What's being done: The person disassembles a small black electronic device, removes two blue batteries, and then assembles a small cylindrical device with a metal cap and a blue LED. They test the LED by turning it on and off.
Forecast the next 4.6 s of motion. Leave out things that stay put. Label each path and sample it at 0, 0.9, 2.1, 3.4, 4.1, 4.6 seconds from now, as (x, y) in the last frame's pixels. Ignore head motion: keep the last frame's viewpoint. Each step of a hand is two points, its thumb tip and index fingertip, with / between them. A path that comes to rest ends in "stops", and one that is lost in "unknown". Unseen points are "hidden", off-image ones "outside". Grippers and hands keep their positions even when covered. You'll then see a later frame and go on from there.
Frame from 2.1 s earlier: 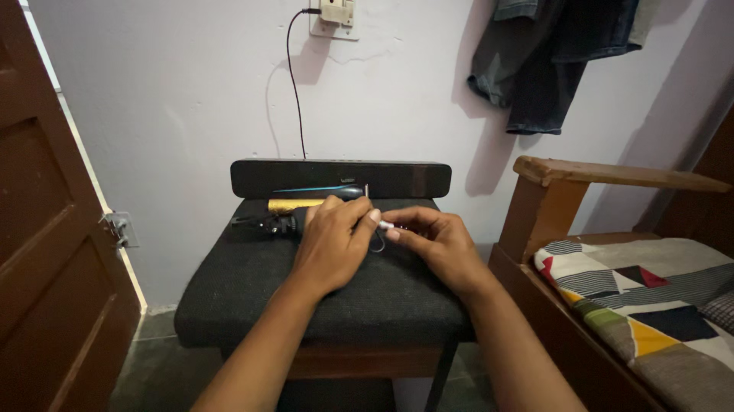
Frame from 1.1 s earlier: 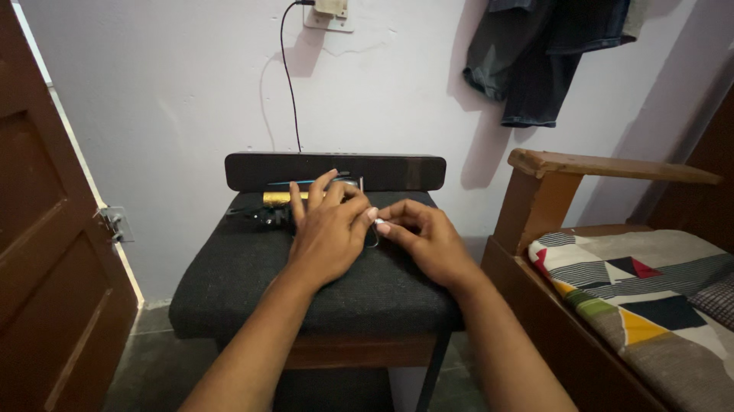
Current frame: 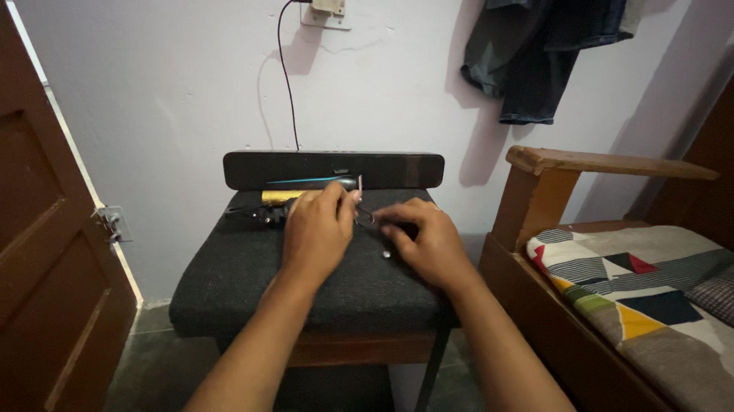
black clip-on LED light: (266, 215) (266, 215) (266, 215) (266, 215) (266, 215) (305, 216)
left hand: (356, 197)/(346, 211) (355, 208)/(362, 204) (329, 194)/(329, 188) (314, 187)/(315, 178) (291, 206)/(276, 186) (337, 239)/(278, 193)
right hand: (384, 229)/(374, 216) (396, 219)/(399, 194) (346, 238)/(349, 226) (361, 239)/(365, 207) (316, 242)/(327, 206) (349, 193)/(343, 183)

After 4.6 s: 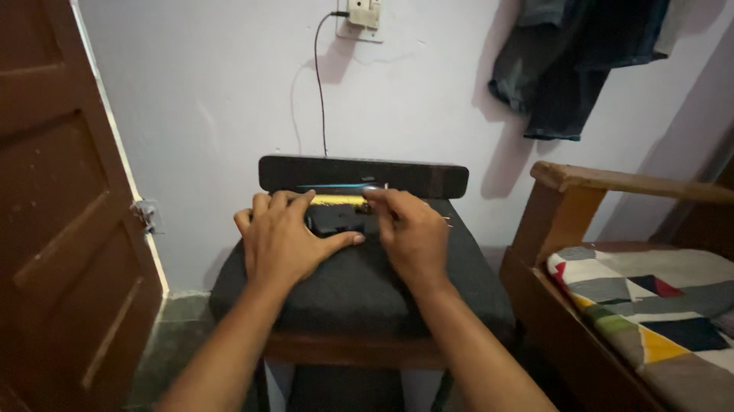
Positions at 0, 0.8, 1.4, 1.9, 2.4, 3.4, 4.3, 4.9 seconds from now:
black clip-on LED light: (333, 220) (357, 217) (361, 216) (365, 213) (371, 201) (362, 207) (384, 210) (372, 188)
left hand: (361, 243)/(308, 196) (355, 253)/(339, 183) (358, 248)/(340, 184) (363, 248)/(331, 170) (361, 233)/(324, 153) (330, 183)/(344, 134) (366, 201)/(370, 180) (387, 215)/(355, 164)
right hand: (376, 200)/(371, 190) (379, 219)/(380, 186) (380, 223)/(380, 187) (395, 225)/(378, 192) (387, 210)/(399, 179) (381, 227)/(367, 206) (389, 223)/(384, 193) (382, 210)/(388, 183)

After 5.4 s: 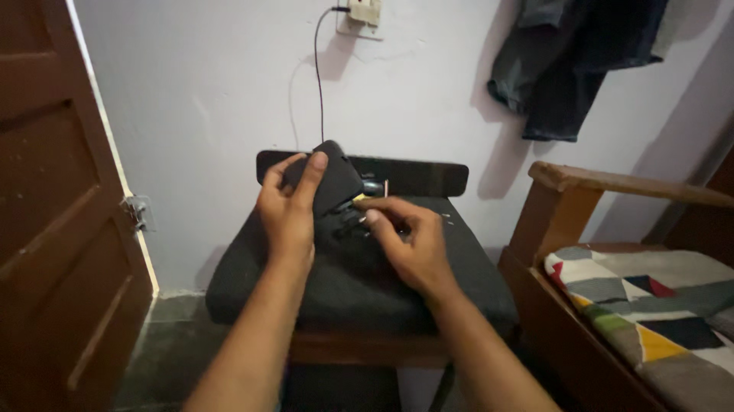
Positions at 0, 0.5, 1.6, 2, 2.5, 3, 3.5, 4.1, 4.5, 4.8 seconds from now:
black clip-on LED light: (328, 185) (360, 196) (356, 200) (377, 186) (373, 196) (390, 183) (396, 190) (378, 211) stops
black battery cover: hidden (360, 198) (356, 204) (375, 189) (368, 196) (274, 189) hidden hidden hidden hidden
left hand: (319, 157)/(306, 151) (347, 181)/(354, 158) (338, 191)/(348, 163) (359, 192)/(366, 171) (352, 174)/(346, 181) (292, 159)/(285, 170) (338, 180)/(347, 166) (361, 184)/(348, 159) (380, 198)/(361, 156) (389, 211)/(386, 178)
right hand: (369, 216)/(362, 202) (365, 217)/(358, 195) (362, 218)/(358, 198) (379, 202)/(373, 185) (372, 210)/(366, 197) (401, 195)/(390, 199) (408, 198)/(388, 193) (378, 209)/(374, 189) (394, 210)/(381, 195) (396, 207)/(383, 192)

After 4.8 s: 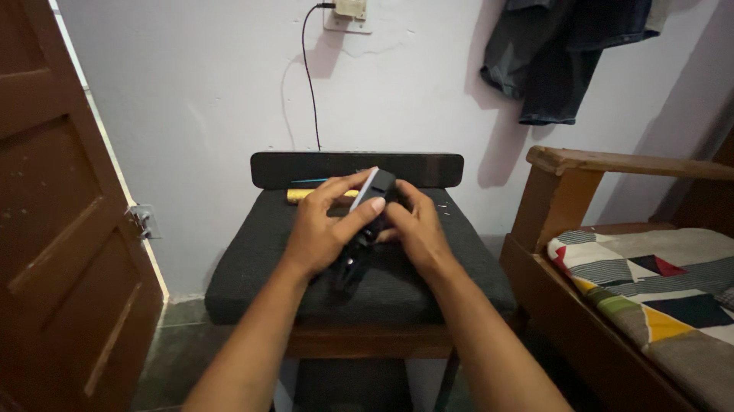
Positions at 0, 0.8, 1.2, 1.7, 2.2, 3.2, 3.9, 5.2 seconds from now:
black clip-on LED light: (369, 206) (323, 189) (325, 192) (329, 191) (335, 192) (315, 191) (313, 190) (316, 184)
blue battery: hidden (320, 197) (324, 201) hidden hidden (362, 194) (358, 229) (361, 228)
left hand: (376, 205)/(373, 172) (301, 169)/(326, 150) (303, 175)/(322, 148) (326, 184)/(324, 148) (338, 187)/(334, 152) (284, 175)/(295, 147) (283, 179)/(294, 148) (292, 173)/(300, 137)
right hand: (386, 201)/(373, 187) (331, 197)/(332, 181) (327, 203)/(342, 206) (337, 200)/(346, 206) (342, 199)/(350, 192) (375, 185)/(373, 177) (362, 226)/(373, 216) (345, 201)/(338, 195)

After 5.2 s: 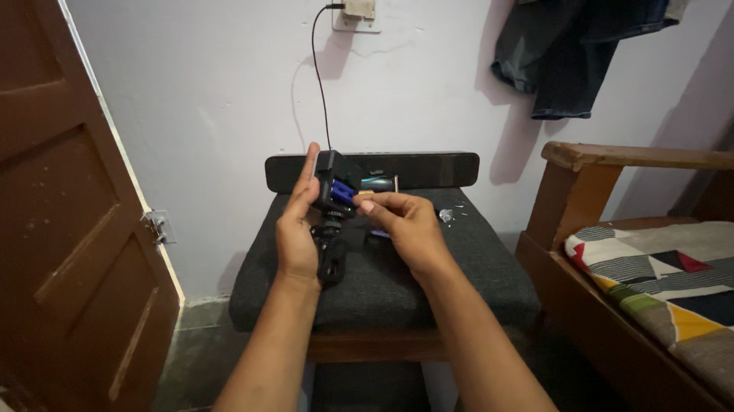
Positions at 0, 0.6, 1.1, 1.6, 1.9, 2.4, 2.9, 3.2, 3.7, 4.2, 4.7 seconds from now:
blue battery: (343, 197) (352, 199) (354, 200) (356, 201) (347, 213) (344, 230) (408, 223) hidden hidden hidden hidden
left hand: (312, 179)/(317, 141) (326, 186)/(329, 147) (336, 182)/(338, 144) (334, 186)/(331, 153) (320, 182)/(320, 151) (313, 180)/(315, 149) (304, 182)/(312, 149) (299, 183)/(310, 152) (314, 180)/(327, 146) (317, 182)/(330, 149) (320, 181)/(333, 147)
right hand: (363, 204)/(356, 199) (366, 198)/(357, 198) (355, 196)/(366, 195) (361, 196)/(360, 188) (356, 207)/(343, 191) (342, 221)/(339, 203) (414, 223)/(407, 203) (384, 200)/(380, 190) (348, 197)/(355, 185) stops

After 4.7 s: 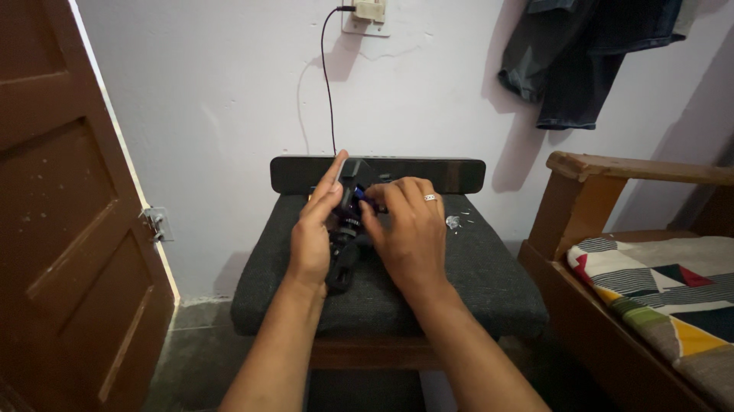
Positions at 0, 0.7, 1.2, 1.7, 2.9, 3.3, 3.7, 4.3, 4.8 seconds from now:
black clip-on LED light: (351, 197) (356, 201) (354, 199) (344, 198) (321, 215) (305, 216) (300, 217) (310, 218) (359, 207)
blue battery: (361, 195) (366, 203) (370, 201) (417, 219) hidden hidden hidden hidden (412, 249)
left hand: (334, 185)/(348, 151) (337, 189)/(352, 158) (332, 186)/(345, 154) (311, 187)/(326, 154) (281, 204)/(315, 190) (269, 199)/(302, 194) (267, 196)/(307, 196) (282, 202)/(309, 199) (368, 220)/(370, 181)
right hand: (364, 206)/(372, 195) (367, 213)/(377, 199) (373, 211)/(385, 199) (426, 227)/(426, 216) (383, 218)/(396, 182) (365, 262)/(354, 245) (362, 262)/(362, 214) (373, 246)/(380, 197) (466, 207)/(466, 185)

